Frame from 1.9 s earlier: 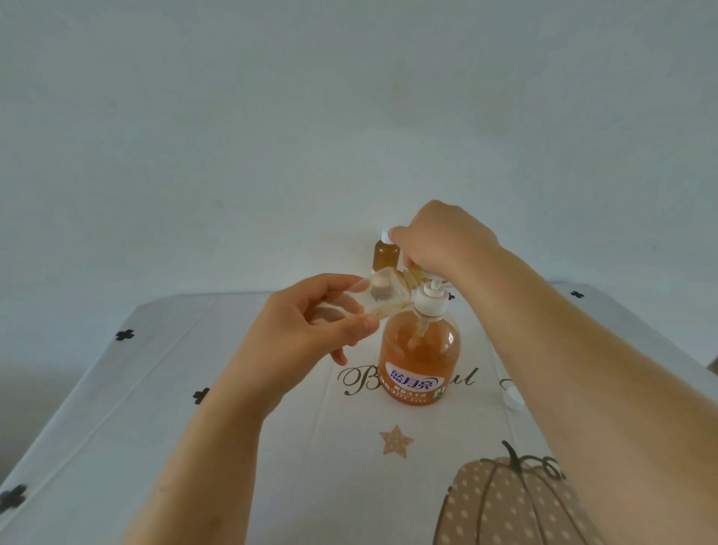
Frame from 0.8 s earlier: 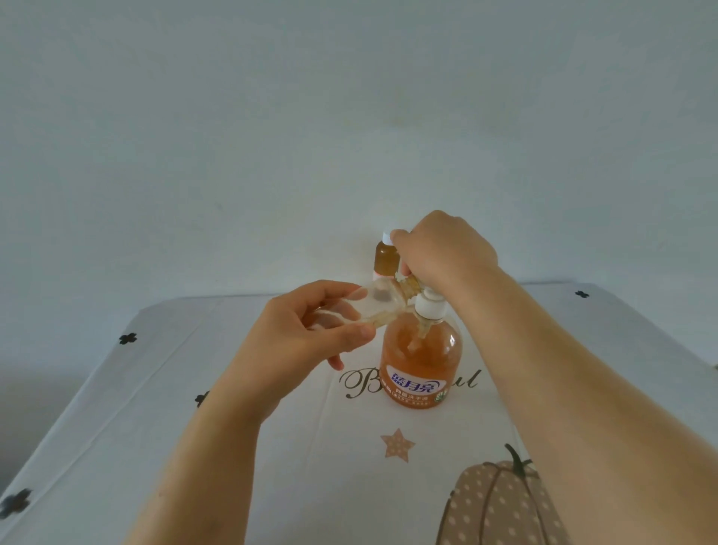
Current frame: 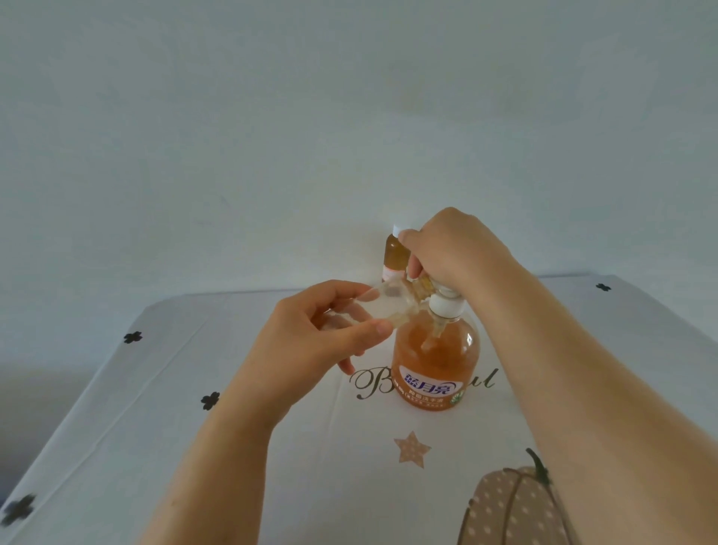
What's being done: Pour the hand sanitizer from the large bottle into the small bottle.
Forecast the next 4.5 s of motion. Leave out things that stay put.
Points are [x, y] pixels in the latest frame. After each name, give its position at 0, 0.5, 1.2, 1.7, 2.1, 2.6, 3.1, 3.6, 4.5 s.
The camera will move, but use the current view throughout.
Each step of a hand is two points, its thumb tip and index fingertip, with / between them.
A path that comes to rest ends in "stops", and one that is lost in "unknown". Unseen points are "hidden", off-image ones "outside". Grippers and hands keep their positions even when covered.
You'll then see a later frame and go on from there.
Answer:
left hand: [387, 327]/[380, 296] [390, 322]/[377, 283] [391, 337]/[379, 294] [395, 327]/[382, 283] [393, 329]/[382, 285] [384, 333]/[379, 292] [394, 328]/[384, 281] [384, 334]/[381, 295] [391, 324]/[384, 288]
right hand: [411, 234]/[414, 265] [426, 220]/[424, 243] [406, 236]/[411, 266] [417, 223]/[419, 251] [410, 228]/[416, 254] [403, 240]/[404, 271] [411, 228]/[416, 252] [403, 237]/[410, 266] [410, 229]/[416, 256]

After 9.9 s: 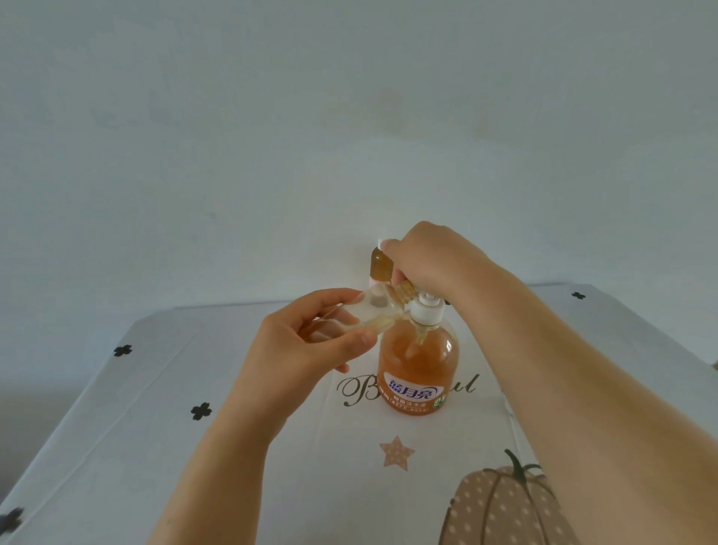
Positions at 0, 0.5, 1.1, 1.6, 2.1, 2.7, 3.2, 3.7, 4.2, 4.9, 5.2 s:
right hand: [392, 246]/[394, 280] [391, 252]/[394, 283] [390, 244]/[393, 280] [391, 249]/[395, 282] [387, 245]/[392, 282] [385, 248]/[393, 289] [382, 213]/[398, 266] [388, 240]/[395, 278] [393, 226]/[398, 271] [389, 241]/[393, 281] [387, 240]/[391, 283]

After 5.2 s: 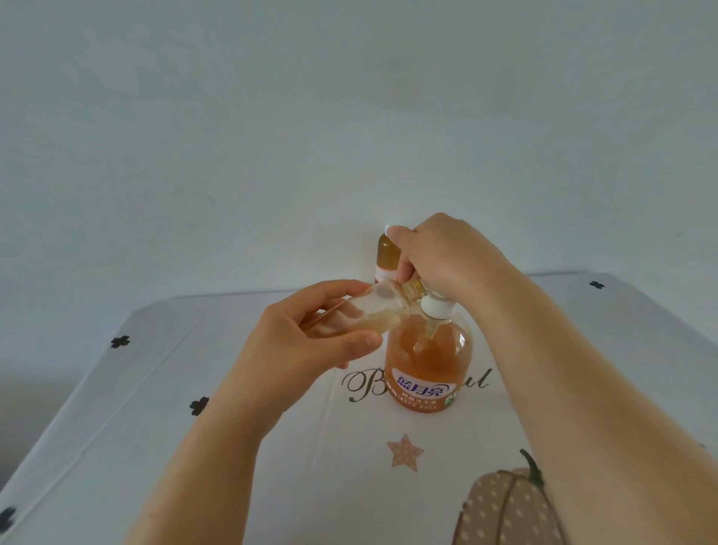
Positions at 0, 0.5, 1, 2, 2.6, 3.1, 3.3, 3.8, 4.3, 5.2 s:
right hand: [395, 226]/[399, 272] [396, 216]/[409, 259] [389, 231]/[399, 269] [394, 224]/[402, 267] [396, 230]/[402, 271] [396, 226]/[401, 268] [393, 232]/[400, 275] [393, 242]/[399, 272] [394, 228]/[402, 263] [393, 228]/[400, 264]

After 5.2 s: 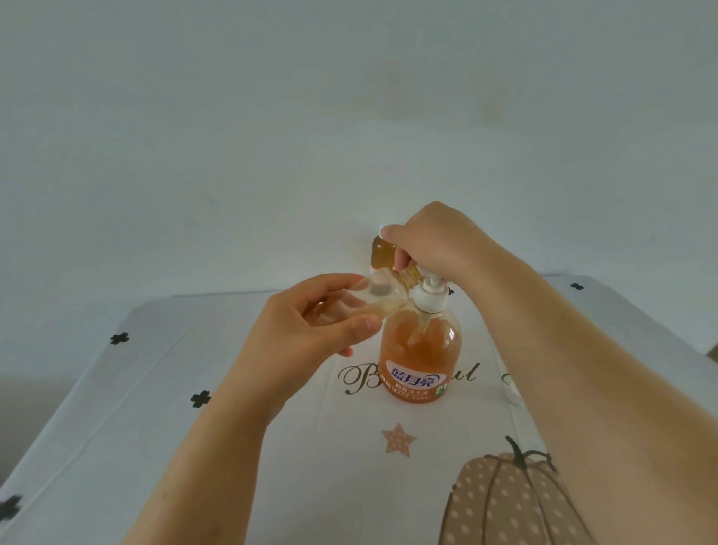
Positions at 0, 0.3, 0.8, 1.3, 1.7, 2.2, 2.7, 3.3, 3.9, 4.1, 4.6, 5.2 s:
right hand: [387, 229]/[394, 263] [393, 206]/[395, 250] [394, 230]/[400, 254] [396, 236]/[399, 262] [404, 229]/[405, 247] [396, 243]/[400, 260] [399, 239]/[401, 257] [401, 230]/[401, 251] [396, 242]/[399, 263] [404, 229]/[405, 247] [408, 227]/[406, 247] [402, 247]/[401, 264]

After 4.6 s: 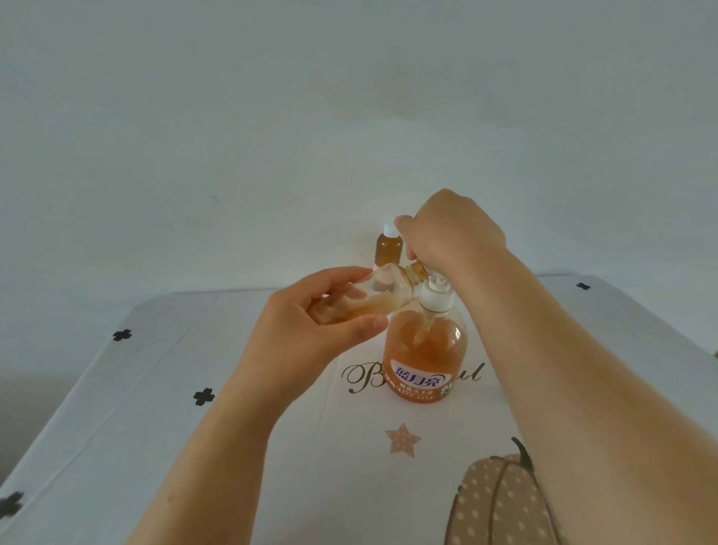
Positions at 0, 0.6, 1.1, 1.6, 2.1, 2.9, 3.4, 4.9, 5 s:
right hand: [414, 225]/[411, 245] [407, 244]/[406, 262] [416, 218]/[414, 242] [406, 243]/[402, 263] [411, 232]/[407, 251] [400, 240]/[402, 265] stops

